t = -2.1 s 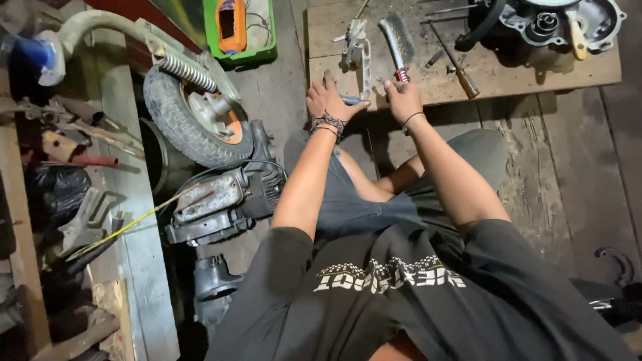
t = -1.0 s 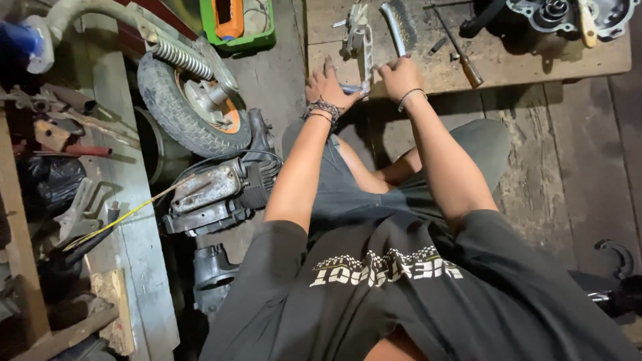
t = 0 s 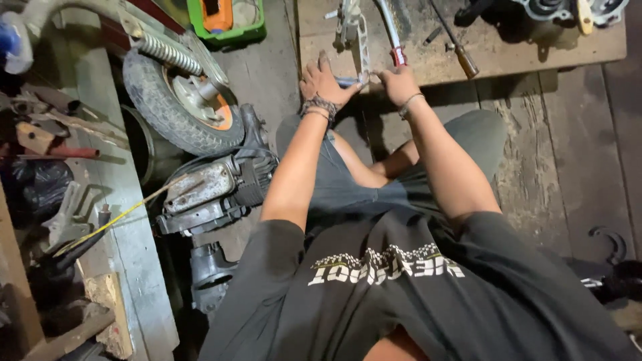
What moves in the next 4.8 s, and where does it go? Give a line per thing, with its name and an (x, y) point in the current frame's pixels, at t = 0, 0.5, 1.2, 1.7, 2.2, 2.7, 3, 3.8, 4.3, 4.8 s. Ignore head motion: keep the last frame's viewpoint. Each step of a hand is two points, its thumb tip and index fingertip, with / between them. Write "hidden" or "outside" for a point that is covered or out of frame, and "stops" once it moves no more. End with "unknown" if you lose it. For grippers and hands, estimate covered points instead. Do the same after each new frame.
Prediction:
metal bracket assembly with blue pedal: (362, 47) (366, 54) (364, 52) (363, 56) (364, 64) stops
left hand: (361, 87)/(320, 53) (363, 86)/(321, 52) (363, 90)/(318, 54) (356, 100)/(322, 51) stops
right hand: (384, 77)/(384, 83) (372, 86)/(382, 97) (389, 38)/(398, 42) (398, 22)/(397, 24) (380, 35)/(384, 40) (387, 33)/(390, 38) (391, 29)/(399, 27) (376, 49)/(381, 47) (386, 41)/(389, 43) (375, 42)/(385, 38)

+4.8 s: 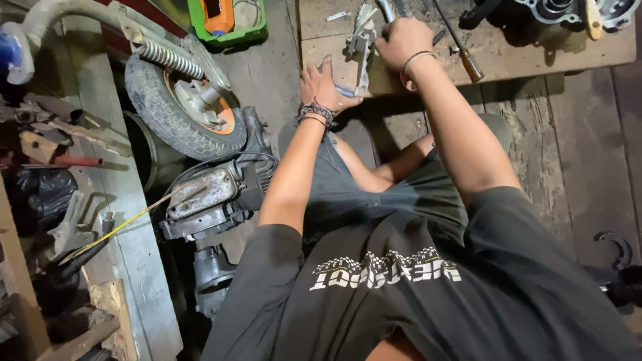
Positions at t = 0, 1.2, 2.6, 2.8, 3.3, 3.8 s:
left hand: (360, 99)/(326, 56) (360, 97)/(325, 55) (362, 100)/(323, 52) (361, 97)/(322, 55) (364, 98)/(321, 58) (331, 90)/(324, 50)
right hand: (380, 37)/(389, 34) (383, 42)/(385, 43) (373, 91)/(380, 97) (372, 83)/(382, 91) (376, 80)/(373, 83) (378, 82)/(388, 86)

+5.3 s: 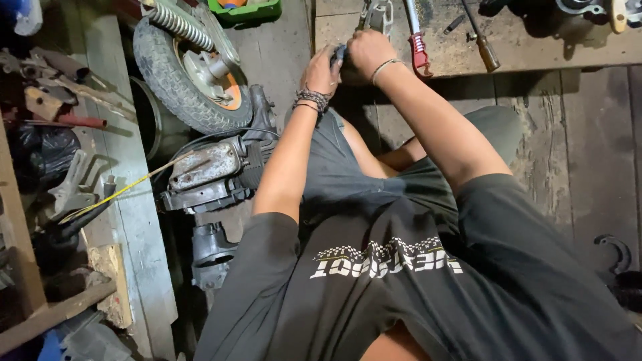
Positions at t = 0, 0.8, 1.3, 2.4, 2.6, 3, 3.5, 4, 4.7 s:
metal bracket assembly with blue pedal: (373, 22) (386, 42) (337, 18) (326, 44) (319, 41) (319, 52) (323, 44) (326, 43) (332, 43)
small gray metal piece: hidden (415, 86) (421, 95) (318, 55) hidden hidden hidden hidden hidden
left hand: (336, 63)/(337, 46) (365, 69)/(370, 64) (311, 2)/outside (316, 78)/(311, 71) (311, 77)/(305, 67) (316, 77)/(309, 62) (316, 78)/(307, 66) (318, 75)/(311, 64) (322, 77)/(315, 62)
right hand: (356, 50)/(359, 48) (430, 90)/(427, 82) (435, 101)/(431, 94) (330, 59)/(327, 49) (326, 58)/(322, 49) (330, 61)/(331, 49) (338, 49)/(341, 47) (352, 37)/(353, 34) (346, 39)/(357, 30)

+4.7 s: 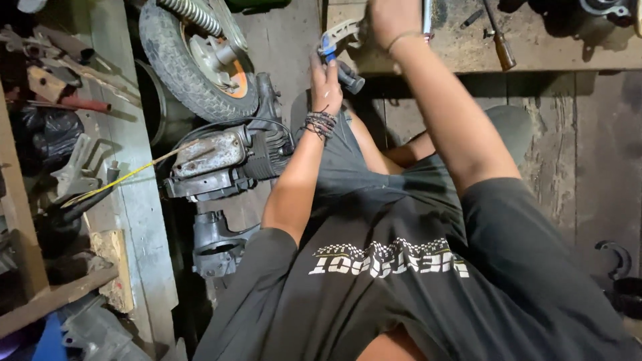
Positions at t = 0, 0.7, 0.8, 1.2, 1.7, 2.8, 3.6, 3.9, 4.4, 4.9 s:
red-handled wire brush: (427, 20) (427, 20) (425, 29) (435, 23) (433, 42) outside (415, 15) (388, 14) (396, 19) (403, 26)
metal bracket assembly with blue pedal: (344, 30) (331, 27) (332, 29) (345, 26) (354, 28) (353, 12) (357, 11) (349, 9) (354, 9) (351, 17)
left hand: (333, 65)/(326, 49) (315, 55)/(314, 48) (317, 55)/(314, 47) (335, 57)/(325, 44) (335, 57)/(326, 32) (328, 18)/outside outside (322, 3)/outside (330, 6)/outside (338, 37)/(329, 26)
right hand: (359, 26)/(371, 17) (437, 51)/(446, 27) (412, 55)/(435, 30) (437, 50)/(446, 39) (468, 55)/(453, 43) (501, 6)/outside (447, 37)/(444, 21) (428, 21)/(423, 6) (435, 13)/outside (442, 42)/(438, 24)

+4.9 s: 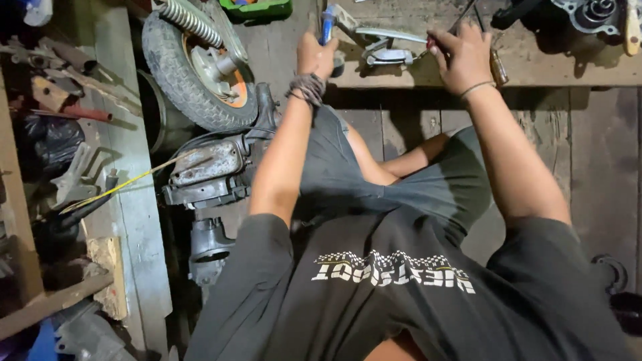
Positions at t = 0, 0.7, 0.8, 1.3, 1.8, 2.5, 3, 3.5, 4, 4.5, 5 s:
red-handled wire brush: (397, 34) (429, 36) (432, 34) (415, 38) (424, 41) (426, 45) (380, 58) (375, 61) (376, 60) (380, 62) (386, 61)
metal bracket assembly with blue pedal: (347, 24) (352, 41) (352, 38) (354, 37) (352, 44) (364, 58) (358, 68) (354, 71) (352, 67) (356, 72) (360, 67)
left hand: (334, 43)/(325, 32) (348, 67)/(322, 46) (346, 70)/(323, 50) (350, 65)/(333, 48) (353, 73)/(329, 60) (352, 86)/(345, 81) (352, 82)/(347, 81) (347, 81)/(342, 77) (348, 79)/(341, 74) (352, 81)/(336, 73) (354, 71)/(333, 63)
right hand: (435, 50)/(431, 33) (400, 55)/(415, 47) (400, 52)/(420, 40) (399, 60)/(420, 38) (401, 57)/(419, 42) (405, 53)/(425, 37) (404, 86)/(406, 82) (403, 93)/(404, 95) (405, 96)/(409, 96) stops

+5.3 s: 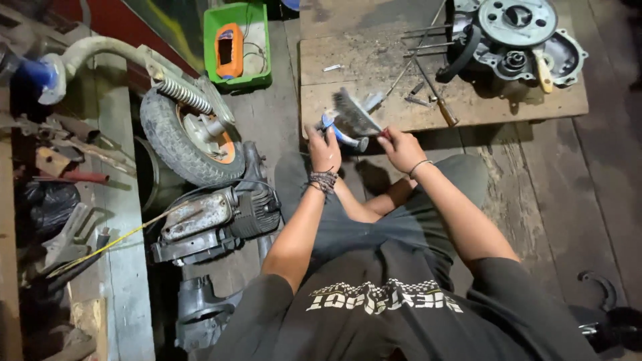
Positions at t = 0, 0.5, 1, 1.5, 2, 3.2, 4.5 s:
red-handled wire brush: (362, 115) (361, 119) (357, 123) (360, 124) (361, 121) (350, 127) (396, 110)
metal bracket assembly with blue pedal: (335, 122) (337, 124) (334, 127) (334, 128) (336, 125) (334, 131) (350, 120)
left hand: (333, 129)/(310, 125) (333, 130)/(312, 123) (329, 131)/(305, 125) (329, 131)/(307, 124) (331, 130)/(307, 125) (330, 135)/(307, 130) (340, 139)/(333, 135)
right hand: (378, 143)/(386, 144) (377, 144)/(382, 145) (372, 144)/(380, 147) (373, 146)/(381, 148) (376, 147)/(384, 149) (371, 155)/(379, 156) (407, 147)/(409, 130)

